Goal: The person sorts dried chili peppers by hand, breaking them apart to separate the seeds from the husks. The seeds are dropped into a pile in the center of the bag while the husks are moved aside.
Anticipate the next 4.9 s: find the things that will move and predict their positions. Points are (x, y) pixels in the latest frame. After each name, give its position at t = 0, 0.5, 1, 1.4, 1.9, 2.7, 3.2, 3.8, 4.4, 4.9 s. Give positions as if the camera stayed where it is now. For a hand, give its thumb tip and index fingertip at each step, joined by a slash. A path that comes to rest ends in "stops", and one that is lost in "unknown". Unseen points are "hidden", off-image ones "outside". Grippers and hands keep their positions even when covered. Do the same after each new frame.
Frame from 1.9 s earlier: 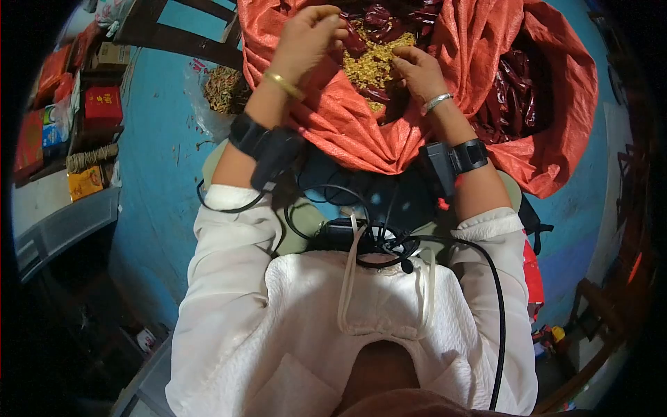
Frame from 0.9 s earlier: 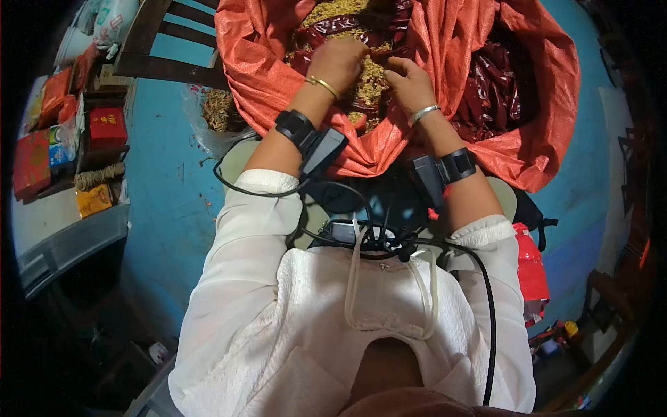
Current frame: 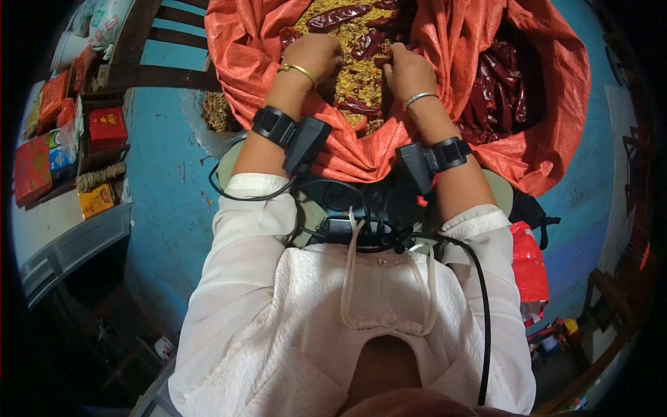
bunch of dried red chilies: hidden (390, 46) (390, 49) (390, 49) (390, 44) (388, 51) (385, 62) (389, 59) (390, 60) (495, 84)
left hand: (336, 53)/(336, 49) (351, 34)/(357, 23) (338, 27)/(338, 11) (349, 46)/(348, 30) (332, 23)/(326, 22) (329, 47)/(333, 42) (315, 53)/(311, 52) (339, 43)/(328, 38) (330, 40)/(329, 35) (349, 47)/(342, 41)
right hand: (387, 64)/(395, 52) (385, 73)/(392, 68) (382, 74)/(388, 71) (384, 72)/(388, 70) (385, 70)/(386, 69) (392, 70)/(389, 66) (395, 83)/(392, 76) (396, 86)/(395, 80) (398, 86)/(392, 77) (511, 85)/(507, 73)

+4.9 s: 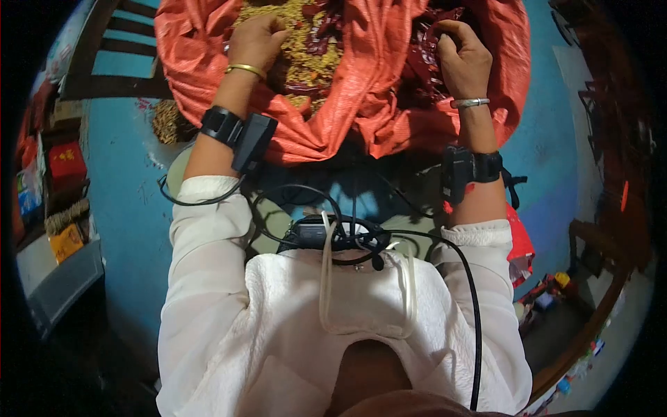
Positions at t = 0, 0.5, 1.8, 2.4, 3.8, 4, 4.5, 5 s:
dried red chili pepper: hidden hidden hidden (328, 23) (420, 4) (430, 22) hidden hidden
left hand: (285, 31)/(278, 27) (278, 25)/(272, 21) (266, 54)/(264, 46) (279, 49)/(273, 45) (304, 44)/(298, 39) (302, 40)/(297, 34) (127, 90)/(128, 83) (202, 76)/(200, 66)
right hand: (445, 36)/(441, 26) (446, 38)/(446, 28) (292, 46)/(296, 43) (318, 37)/(322, 38) (408, 34)/(406, 25) (424, 45)/(424, 38) (314, 47)/(310, 34) (308, 45)/(317, 24)

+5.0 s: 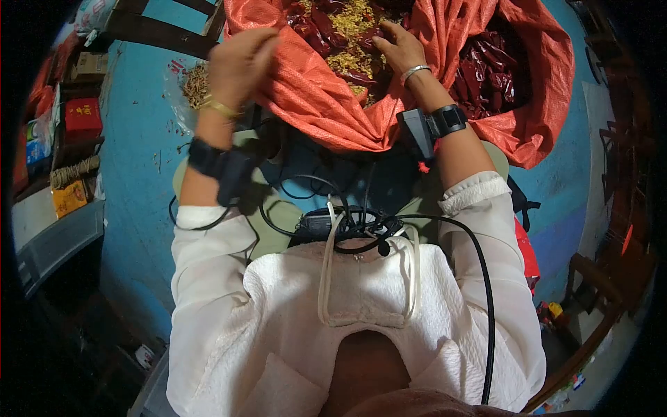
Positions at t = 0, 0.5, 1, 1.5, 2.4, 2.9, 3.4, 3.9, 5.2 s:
dried red chili pepper: (370, 40) (383, 43) (381, 41) (387, 42) (496, 60) hidden hidden hidden hidden
left hand: (274, 41)/(274, 30) (358, 32)/(359, 32) (356, 28)/(350, 23) (350, 14)/(352, 4) (170, 73)/(164, 74) (345, 15)/(345, 6) (340, 37)/(341, 22) (324, 41)/(331, 23) (329, 32)/(325, 24)
right hand: (375, 38)/(385, 20) (390, 44)/(402, 25) (382, 47)/(394, 27) (398, 42)/(397, 30) (513, 65)/(516, 51) (491, 37)/(491, 27) (384, 43)/(388, 37) (365, 60)/(362, 56) (379, 28)/(380, 14)

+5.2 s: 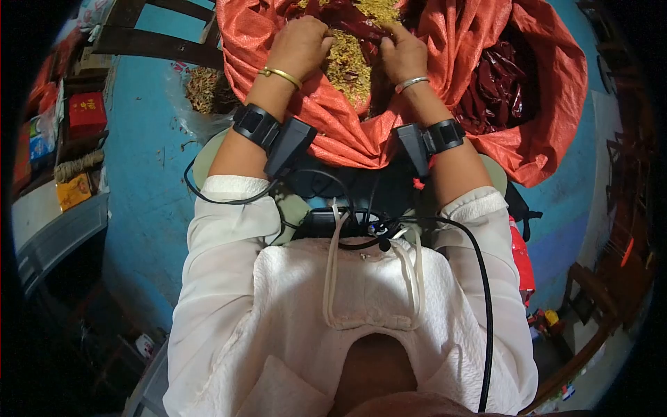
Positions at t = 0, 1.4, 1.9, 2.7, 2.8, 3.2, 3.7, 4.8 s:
bunch of dried red chilies: (365, 29) (376, 30) (385, 36) (380, 30) (382, 29) (386, 33) (384, 32) (377, 29)
dried red chili pepper: hidden (358, 50) (356, 44) (364, 37) stops
left hand: (328, 41)/(325, 32) (332, 30)/(329, 17) (341, 35)/(337, 28) (323, 19)/(318, 14) (336, 27)/(329, 22) (328, 27)/(327, 23) (343, 29)/(338, 25) (281, 22)/(292, 25)
right hand: (382, 37)/(384, 21) (398, 44)/(399, 35) (360, 70)/(364, 62) (368, 60)/(366, 52) (373, 60)/(371, 53) (375, 58)/(373, 52) (377, 61)/(375, 55) (365, 56)/(364, 50)

